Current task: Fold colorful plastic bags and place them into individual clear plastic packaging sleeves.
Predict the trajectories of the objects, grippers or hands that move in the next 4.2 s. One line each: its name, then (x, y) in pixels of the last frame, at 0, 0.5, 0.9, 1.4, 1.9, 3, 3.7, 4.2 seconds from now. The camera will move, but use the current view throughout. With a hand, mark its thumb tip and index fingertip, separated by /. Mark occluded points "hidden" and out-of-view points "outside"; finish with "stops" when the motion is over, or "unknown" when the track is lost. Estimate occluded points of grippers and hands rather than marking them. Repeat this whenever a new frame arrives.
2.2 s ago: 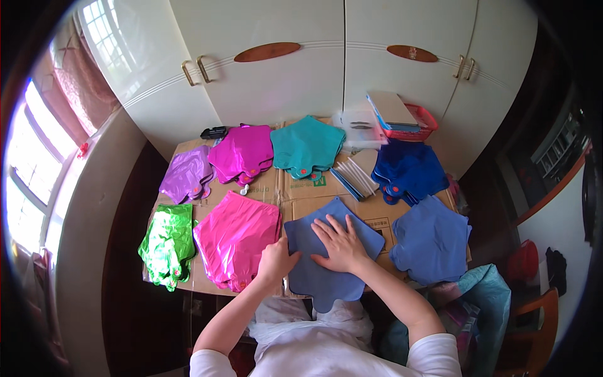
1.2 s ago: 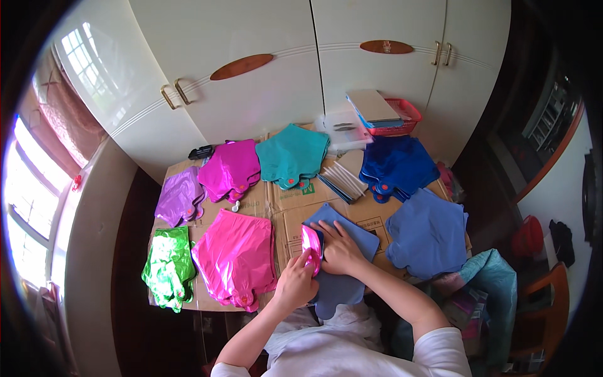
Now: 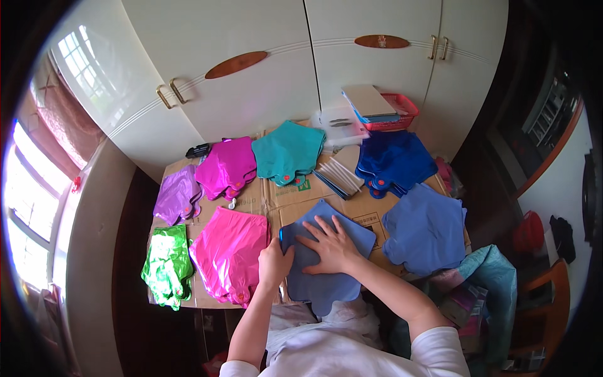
left hand: (290, 246)/(281, 242) (288, 252)/(284, 253) (309, 258)/(303, 256) (315, 258)/(312, 250) (310, 270)/(306, 231) unknown
right hand: (306, 270)/(299, 235) (305, 266)/(302, 232) (310, 258)/(305, 234) (314, 239)/(322, 236) (321, 237)/(326, 239) (325, 240)/(329, 234) (321, 267)/(321, 251) (321, 268)/(321, 250)

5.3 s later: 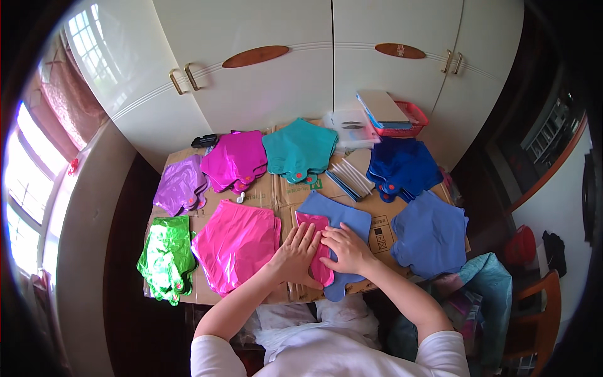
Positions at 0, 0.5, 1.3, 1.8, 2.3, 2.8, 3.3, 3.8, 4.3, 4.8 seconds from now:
left hand: (323, 284)/(318, 231) (326, 290)/(333, 246) (331, 291)/(327, 245) (317, 234)/(312, 234) (311, 238)/(306, 235) (309, 240)/(305, 237) (335, 257)/(342, 240) (331, 237)/(336, 215) (324, 221)/(328, 201) (332, 235)/(334, 212)
right hand: (323, 257)/(324, 240) (345, 222)/(356, 209) (333, 261)/(337, 238) (333, 263)/(331, 245) (333, 266)/(330, 251) stops

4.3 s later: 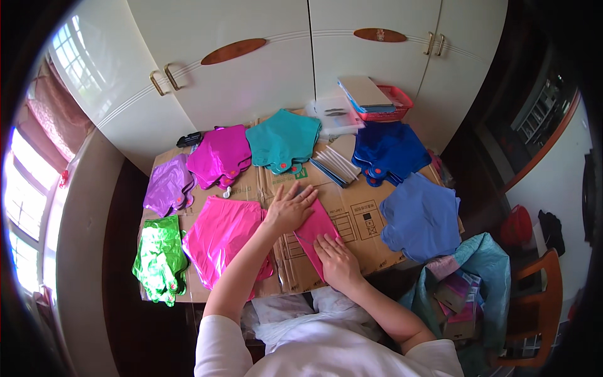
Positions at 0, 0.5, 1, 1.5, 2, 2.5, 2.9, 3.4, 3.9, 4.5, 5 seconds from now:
left hand: (312, 210)/(315, 190) (321, 224)/(322, 200) (323, 222)/(321, 197) (323, 224)/(320, 198) (324, 223)/(319, 196) (323, 221)/(317, 193) (303, 218)/(287, 192) (309, 242)/(295, 239) (309, 238)/(294, 235) (305, 239)/(298, 230) (305, 235)/(300, 229)
right hand: (325, 257)/(317, 242) (324, 258)/(319, 243) (332, 223)/(328, 214) (349, 260)/(342, 245) (345, 264)/(344, 256) (325, 251)/(329, 246) (326, 250)/(328, 244) (324, 250)/(328, 246) (321, 247)/(320, 239) (320, 250)/(317, 240) (319, 250)/(314, 240)

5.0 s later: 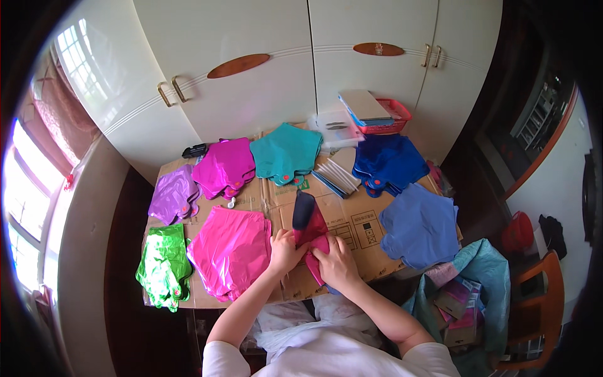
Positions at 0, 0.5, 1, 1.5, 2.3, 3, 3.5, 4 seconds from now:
stack of blue and pink foil bags: (313, 241) (316, 243) (322, 258) (329, 260) (329, 266) (325, 266) (326, 267) (331, 281)
left hand: (307, 244)/(303, 239) (305, 247)/(305, 243) (304, 255)/(313, 241) (306, 255)/(313, 240) (301, 258)/(310, 243) (289, 256)/(294, 240) (317, 299)/(320, 268) (314, 299)/(322, 285)
right hand: (321, 259)/(316, 249) (319, 258)/(317, 249) (323, 258)/(319, 248) (330, 237)/(326, 234) (337, 258)/(322, 249) (339, 261)/(325, 255) (339, 274)/(326, 256) (348, 285)/(333, 277)

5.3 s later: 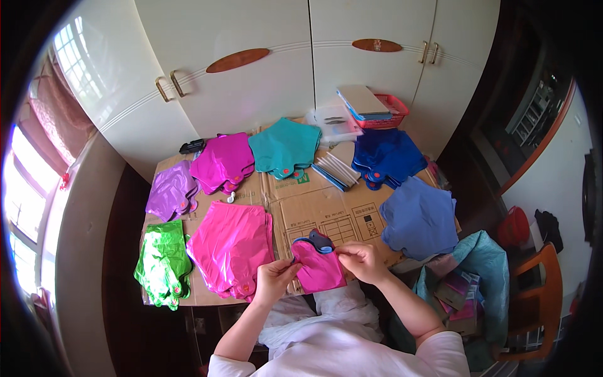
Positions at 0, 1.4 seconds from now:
stack of blue and pink foil bags: (318, 264) (333, 249)
right hand: (337, 257)/(334, 253) (336, 226)/(333, 227)

